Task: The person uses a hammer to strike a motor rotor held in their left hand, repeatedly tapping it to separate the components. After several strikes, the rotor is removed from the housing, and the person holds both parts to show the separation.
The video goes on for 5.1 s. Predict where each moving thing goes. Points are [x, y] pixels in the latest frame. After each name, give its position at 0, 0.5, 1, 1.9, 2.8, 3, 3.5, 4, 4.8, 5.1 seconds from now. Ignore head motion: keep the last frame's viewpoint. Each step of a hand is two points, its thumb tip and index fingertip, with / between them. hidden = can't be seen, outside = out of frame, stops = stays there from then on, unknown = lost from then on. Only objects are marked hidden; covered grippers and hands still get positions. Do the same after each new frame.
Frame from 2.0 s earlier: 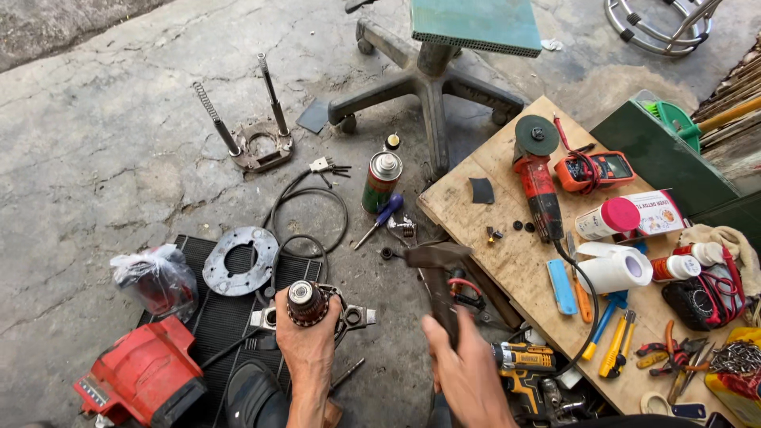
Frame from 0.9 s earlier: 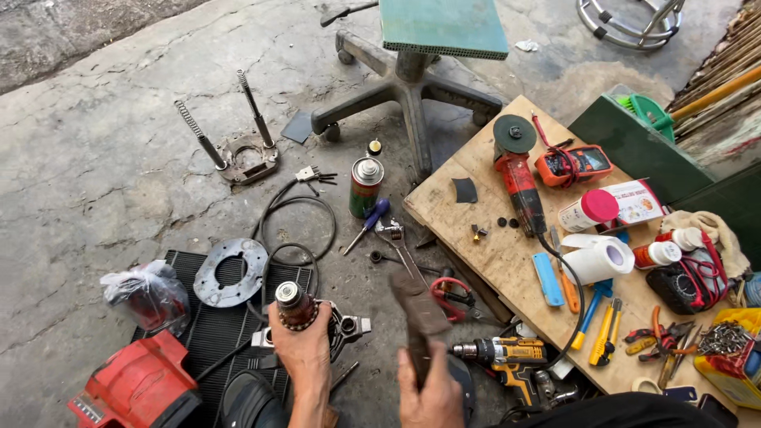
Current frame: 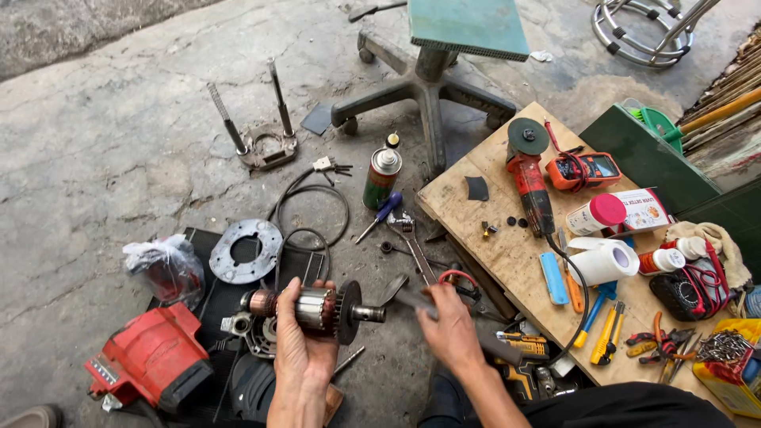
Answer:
motor rotor with black fan: [312, 307] [321, 314] [323, 317] [345, 325] [339, 314] [330, 323] [335, 308] [356, 310] [311, 305] [311, 305]
round metal bearing housing: [264, 332] [264, 332] [264, 332] [264, 332] [264, 332] [264, 332] [264, 332] [271, 326] [372, 297] [368, 305]
left hand: [296, 286]/[303, 290] [320, 290]/[321, 295] [325, 294]/[335, 297] [334, 305]/[369, 310] [338, 305]/[366, 309] [343, 311]/[372, 317] [307, 354]/[313, 368] [297, 345]/[294, 352] [373, 335]/[364, 321] [364, 338]/[343, 331]
right hand: [419, 320]/[419, 302] [379, 339]/[380, 320] [387, 337]/[389, 330] [370, 345]/[376, 323] [385, 343]/[391, 322] [389, 345]/[393, 328] [384, 310]/[393, 314] [411, 331]/[411, 332] [392, 314]/[389, 300] [386, 321]/[388, 314]

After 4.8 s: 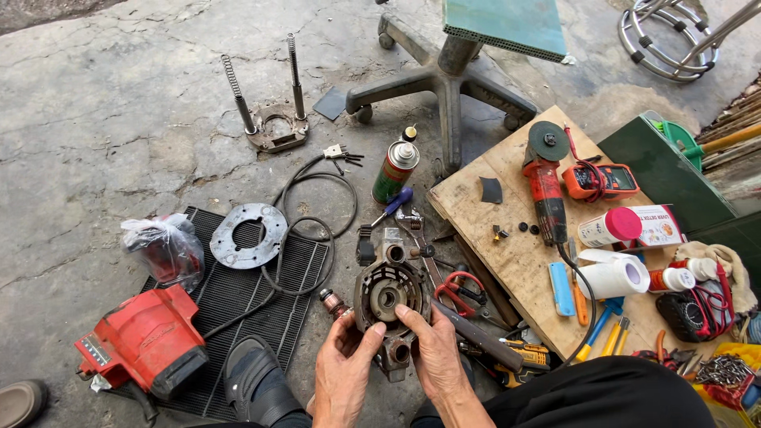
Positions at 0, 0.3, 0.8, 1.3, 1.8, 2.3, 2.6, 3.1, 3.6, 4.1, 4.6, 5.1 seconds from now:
round metal bearing housing: [389, 300] [382, 307] [375, 308] [374, 309] [375, 310] [383, 307] [379, 308] [397, 310] [433, 322] [430, 320] [431, 319] [382, 306]
left hand: [380, 334]/[369, 318] [369, 336]/[347, 326] [366, 330]/[346, 306] [367, 333]/[353, 305] [370, 335]/[360, 309] [379, 335]/[369, 307] [376, 333]/[369, 311] [391, 351]/[374, 318] [434, 378]/[435, 352] [429, 375]/[437, 351] [431, 373]/[432, 347] [366, 337]/[348, 305]
right hand: [400, 314]/[397, 299] [393, 320]/[395, 314] [388, 321]/[390, 313] [391, 322]/[390, 311] [392, 320]/[394, 311] [402, 320]/[406, 310] [401, 314]/[401, 307] [424, 307]/[405, 294] [449, 295]/[399, 292] [439, 304]/[399, 305] [442, 303]/[398, 303] [408, 314]/[407, 306]

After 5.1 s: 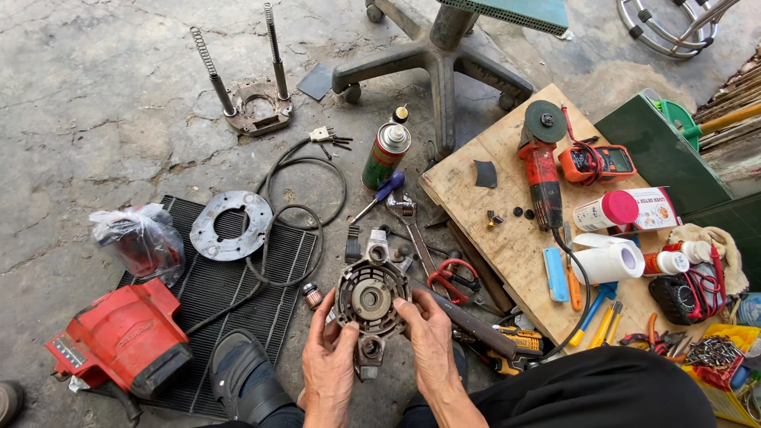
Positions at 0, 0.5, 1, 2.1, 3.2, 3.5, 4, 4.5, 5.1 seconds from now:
motor rotor with black fan: [316, 301] [316, 301] [316, 301] [316, 301] [389, 315] [365, 317] [362, 329] [352, 321] [346, 320]
round metal bearing housing: [371, 298] [358, 309] [354, 313] [314, 300] [313, 298] [316, 315] stops
left hand: [356, 329]/[336, 296] [354, 325]/[330, 309] [354, 324]/[337, 311] [306, 320]/[277, 310] [308, 309]/[272, 299] [373, 303]/[379, 300] [342, 297]/[346, 304] [340, 301]/[349, 296] [316, 294]/[342, 295]
right hand: [399, 306]/[398, 296] [386, 315]/[390, 304] [380, 320]/[384, 306] [377, 303]/[368, 294] [383, 325]/[383, 328] [372, 342]/[364, 320] [400, 362]/[404, 343] [423, 348]/[413, 357] [407, 371]/[420, 350]

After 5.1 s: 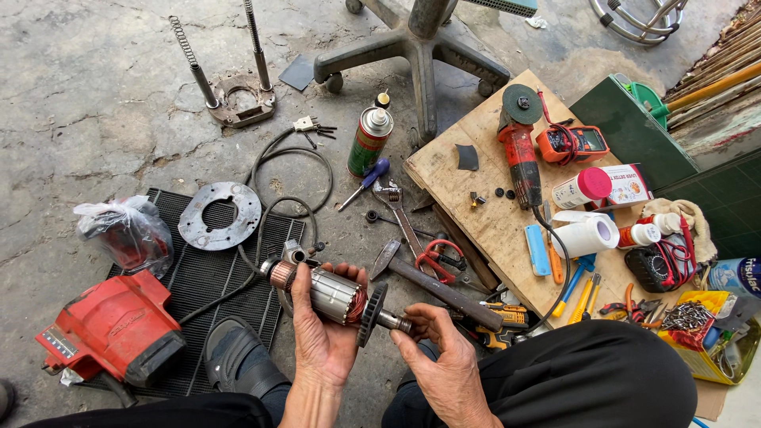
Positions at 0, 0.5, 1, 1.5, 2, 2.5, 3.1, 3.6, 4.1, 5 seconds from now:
motor rotor with black fan: [333, 296] [335, 301] [341, 297] [347, 290] [346, 294] [360, 309] [360, 309] [350, 301] [353, 302] [357, 317]
left hand: [303, 273]/[328, 274] [298, 274]/[329, 278] [308, 274]/[335, 281] [335, 270]/[346, 273] [314, 274]/[350, 277] [327, 289]/[372, 295] [330, 290]/[367, 298] [321, 278]/[343, 284] [328, 281]/[365, 286] [342, 297]/[354, 310]
right hand: [394, 342]/[406, 321] [383, 349]/[385, 332] [381, 331]/[386, 308] [388, 326]/[388, 310] [387, 328]/[392, 308] [380, 331]/[388, 309] [382, 332]/[388, 313] [392, 331]/[393, 317] [404, 317]/[404, 323] [404, 343]/[401, 336]

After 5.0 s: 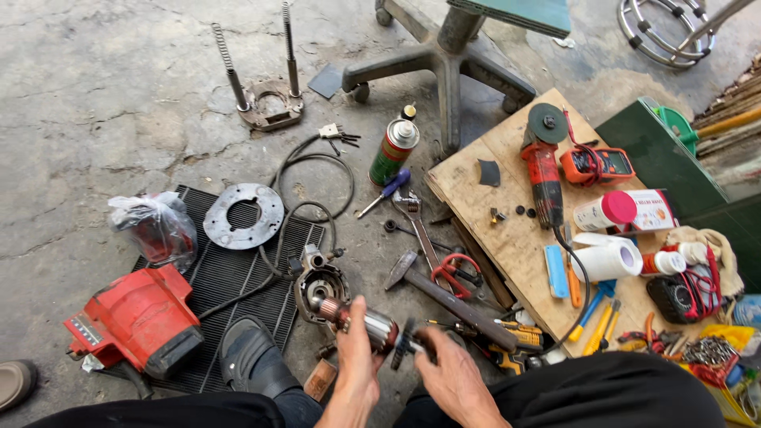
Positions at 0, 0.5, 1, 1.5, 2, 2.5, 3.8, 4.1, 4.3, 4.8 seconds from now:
motor rotor with black fan: [375, 329] [384, 317] [400, 304] [384, 290] [376, 320] [376, 320] [376, 320] [376, 320] [376, 320] [370, 298]
round metal bearing housing: [320, 290] [320, 290] [320, 290] [322, 294] [376, 266] [349, 260] hidden [363, 304] [323, 308] [313, 302]
left hand: [361, 308]/[370, 322] [394, 309]/[386, 322] [315, 320]/[302, 325] [311, 312]/[293, 302] [356, 289]/[353, 281] [336, 281]/[318, 272] unknown
right hand: [420, 359]/[416, 352] [404, 367]/[411, 383] [404, 307]/[419, 327] [395, 333]/[393, 331] [405, 315]/[405, 326] [636, 288]/[621, 276] [567, 371]/[583, 353] [620, 381]/[633, 370] [715, 368]/[736, 351] [360, 299]/[376, 288]

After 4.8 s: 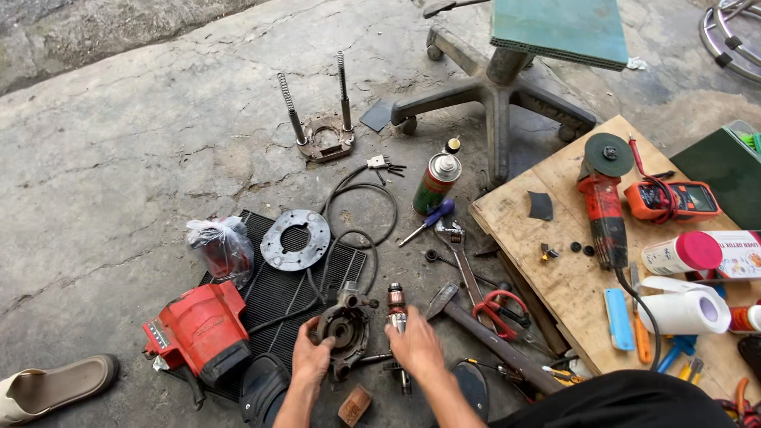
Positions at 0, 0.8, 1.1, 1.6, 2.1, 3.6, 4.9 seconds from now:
motor rotor with black fan: [398, 333] [438, 326] [449, 336] [448, 339] [449, 338] [429, 344] [462, 322]
round metal bearing housing: [342, 329] [366, 336] [370, 332] [370, 333] [371, 332] [380, 331] [380, 331]
left hand: [334, 346]/[323, 327] [355, 347]/[351, 333] [364, 343]/[361, 333] [362, 346]/[353, 330] [368, 345]/[359, 331] [395, 368]/[402, 356] [417, 374]/[411, 352]
right hand: [389, 333]/[406, 323] [430, 346]/[446, 337] [437, 348]/[455, 341] [434, 347]/[447, 345] [434, 346]/[448, 346] [432, 323]/[431, 333] [459, 339]/[450, 311]

